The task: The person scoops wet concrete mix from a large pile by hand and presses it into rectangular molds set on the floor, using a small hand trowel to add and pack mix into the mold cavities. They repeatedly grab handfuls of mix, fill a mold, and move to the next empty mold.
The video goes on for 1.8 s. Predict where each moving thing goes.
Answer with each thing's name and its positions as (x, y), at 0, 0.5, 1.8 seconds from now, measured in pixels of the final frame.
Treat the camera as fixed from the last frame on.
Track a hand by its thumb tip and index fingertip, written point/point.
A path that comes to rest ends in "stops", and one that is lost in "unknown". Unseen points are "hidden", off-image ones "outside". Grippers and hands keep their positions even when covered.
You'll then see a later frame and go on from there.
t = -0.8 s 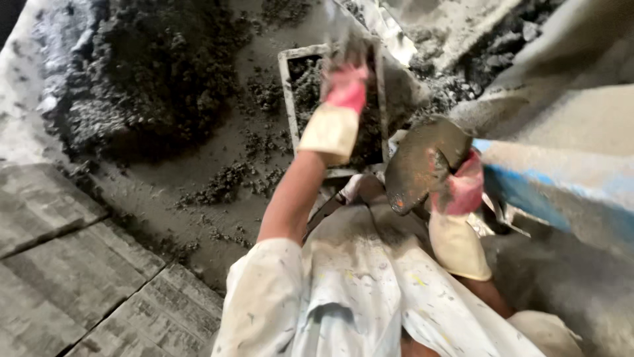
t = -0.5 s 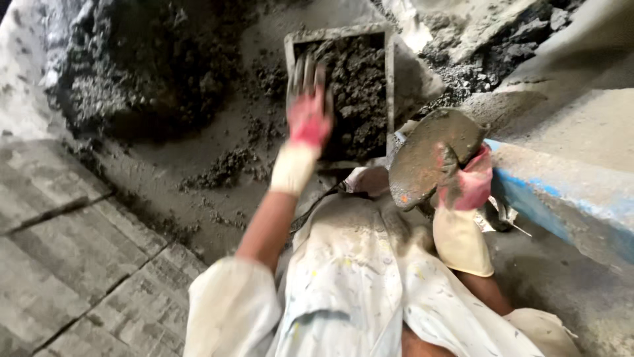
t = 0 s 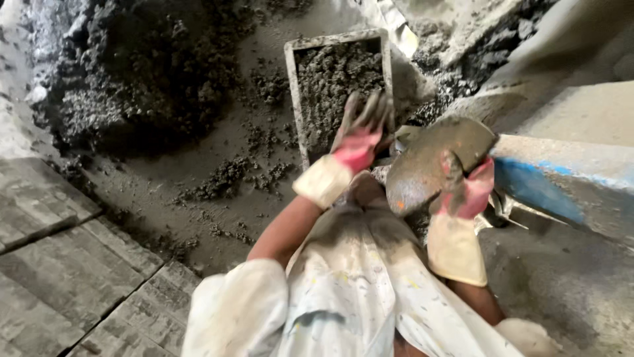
mud-covered metal hand trowel: (435, 161) (409, 186) (394, 177)
left hand: (382, 131)/(380, 100) (330, 142)/(325, 124) (358, 157)/(336, 119)
right hand: (446, 156)/(465, 148) (412, 179)/(433, 159) (405, 173)/(432, 155)

